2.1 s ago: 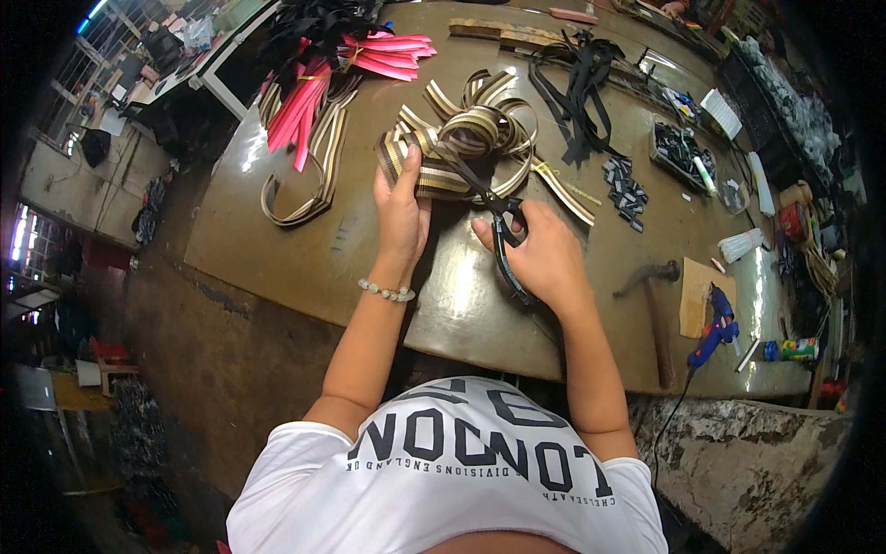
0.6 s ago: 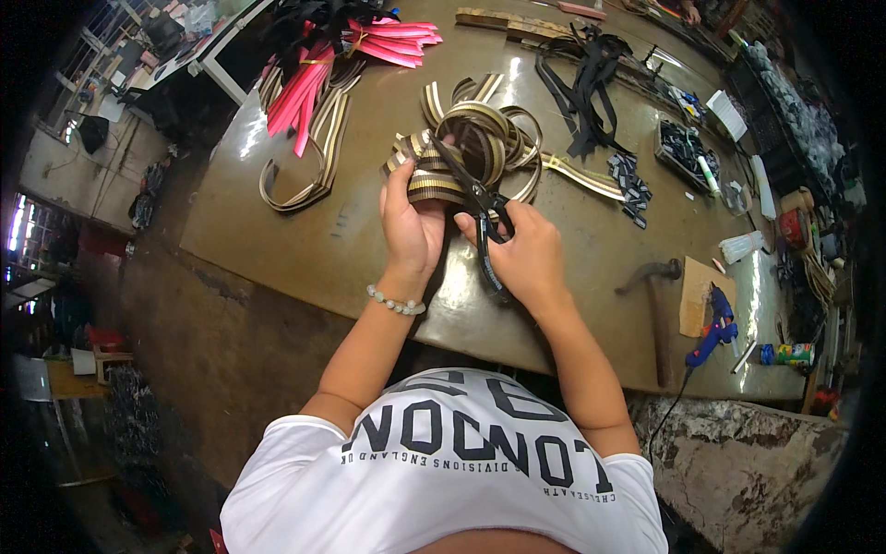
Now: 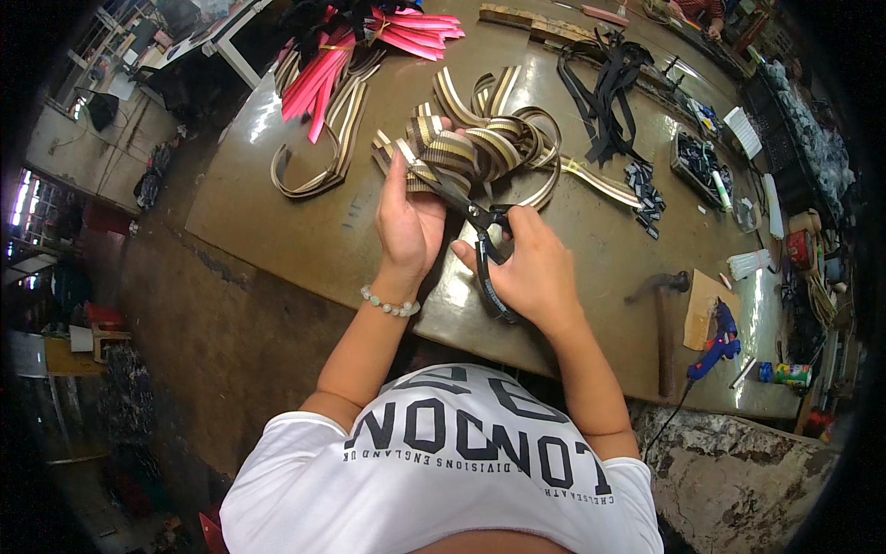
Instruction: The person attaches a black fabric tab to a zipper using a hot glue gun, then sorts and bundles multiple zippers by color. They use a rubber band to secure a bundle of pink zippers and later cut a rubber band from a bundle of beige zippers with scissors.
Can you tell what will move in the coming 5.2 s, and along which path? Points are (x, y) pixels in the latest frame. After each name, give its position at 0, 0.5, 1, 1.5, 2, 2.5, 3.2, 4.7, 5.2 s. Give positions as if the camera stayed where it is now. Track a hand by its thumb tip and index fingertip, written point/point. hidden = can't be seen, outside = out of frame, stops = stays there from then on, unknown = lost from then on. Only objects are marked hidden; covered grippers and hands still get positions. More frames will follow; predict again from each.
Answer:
black-handled scissors: (480, 219) (478, 217) (467, 228) (555, 189) (502, 218) (510, 236) (511, 279) (516, 278) (515, 252)
bundle of beige and brown striped strips: (461, 150) (472, 156) (468, 159) (470, 168) (469, 155) (473, 174) (475, 180) (456, 196) (451, 204)
left hand: (389, 150)/(435, 122) (409, 149)/(464, 146) (432, 165)/(445, 147) (415, 168)/(434, 192) (448, 166)/(447, 150) (433, 186)/(453, 177) (431, 168)/(449, 168) (428, 187)/(446, 181) (436, 199)/(451, 194)
right hand: (458, 252)/(509, 236) (456, 248)/(503, 234) (457, 250)/(501, 244) (528, 207)/(570, 209) (482, 236)/(528, 234) (489, 258)/(540, 253) (492, 303)/(540, 288) (496, 309)/(544, 287) (493, 282)/(547, 272)

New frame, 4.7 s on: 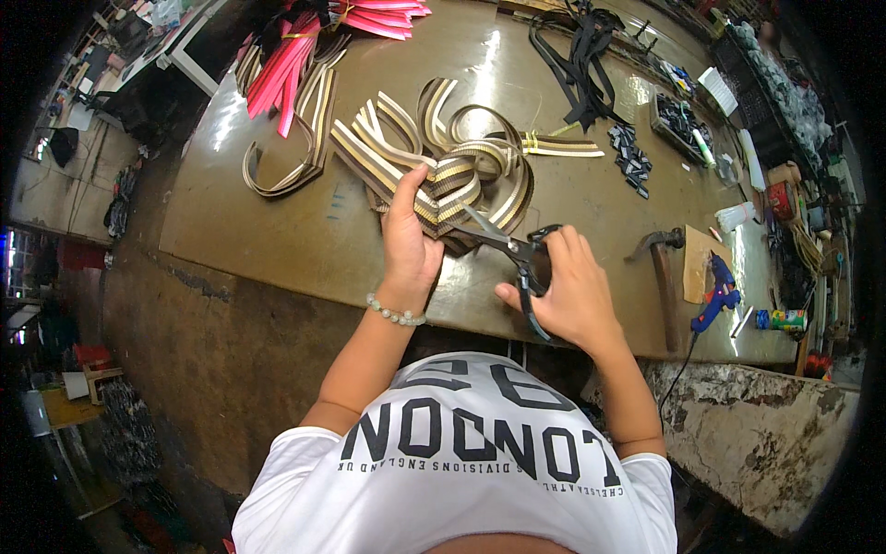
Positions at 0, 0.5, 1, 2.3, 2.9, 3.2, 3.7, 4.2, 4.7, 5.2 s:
black-handled scissors: (518, 251) (514, 224) (501, 247) (479, 152) (450, 153) (501, 130) (501, 178) (482, 200) (525, 229) (530, 250)
bundle of beige and brown striped strips: (446, 173) (442, 182) (463, 187) (462, 207) (464, 187) (473, 206) (440, 227) (481, 220) (463, 199) (471, 196)
left hand: (415, 167)/(433, 159) (426, 179)/(441, 171) (452, 186)/(465, 185) (392, 170)/(461, 171) (431, 192)/(463, 182) (405, 182)/(458, 196) (372, 163)/(384, 187) (474, 173)/(488, 184) (450, 176)/(454, 165) (441, 178)/(465, 167)
right hand: (501, 285)/(546, 257) (496, 258)/(548, 241) (495, 271)/(538, 257) (475, 191)/(489, 161) (446, 194)/(466, 171) (464, 170)/(472, 161) (508, 227)/(530, 194) (509, 220)/(521, 195) (503, 267)/(546, 237) (515, 281)/(559, 266)

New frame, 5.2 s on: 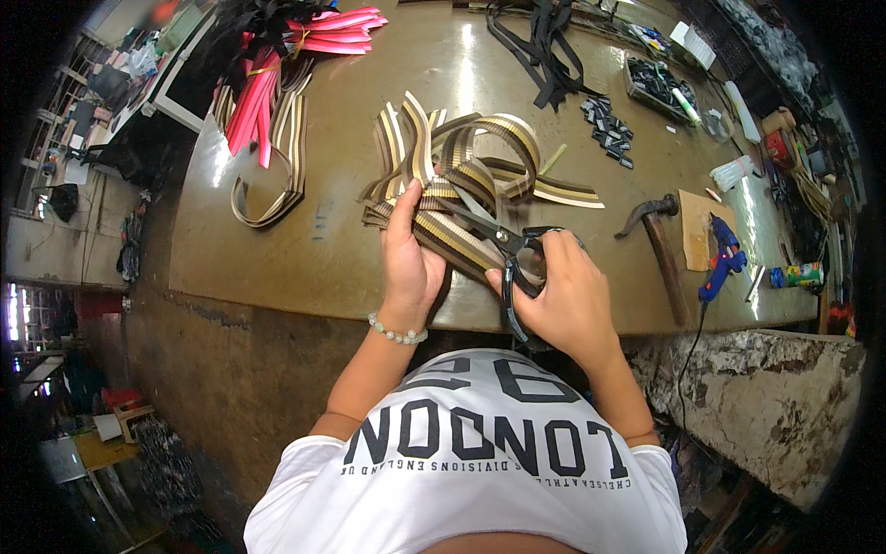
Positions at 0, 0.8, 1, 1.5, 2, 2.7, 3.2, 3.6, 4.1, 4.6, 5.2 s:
black-handled scissors: (508, 241) (521, 263) (518, 251) (497, 239) (542, 278) (581, 233) stops
bundle of beige and brown striped strips: (440, 197) (445, 197) (450, 199) (452, 195) (443, 206) (407, 180) (405, 188) (400, 194) (393, 198) (377, 197) (374, 208)
yellow plastic tie string: (540, 173) (527, 194) (560, 206) (549, 211) (508, 224) (395, 276) (427, 249) (435, 259) (424, 243) (415, 259) (412, 268)
left hand: (407, 185)/(430, 169) (409, 183)/(429, 170) (422, 190)/(432, 173) (419, 198)/(451, 179) (404, 185)/(422, 177) (382, 138)/(394, 164) (355, 138)/(376, 154) (360, 150)/(378, 168) (349, 155)/(368, 173) (334, 159)/(356, 169) (319, 157)/(332, 170)
right hand: (496, 275)/(542, 253) (512, 295)/(547, 267) (506, 284)/(548, 262) (485, 267)/(532, 255) (540, 305)/(565, 282) (530, 114)/(526, 86) (421, 282)/(447, 259) (448, 217)/(447, 217) (488, 240)/(479, 234) (465, 296)/(485, 269) (462, 308)/(474, 313)

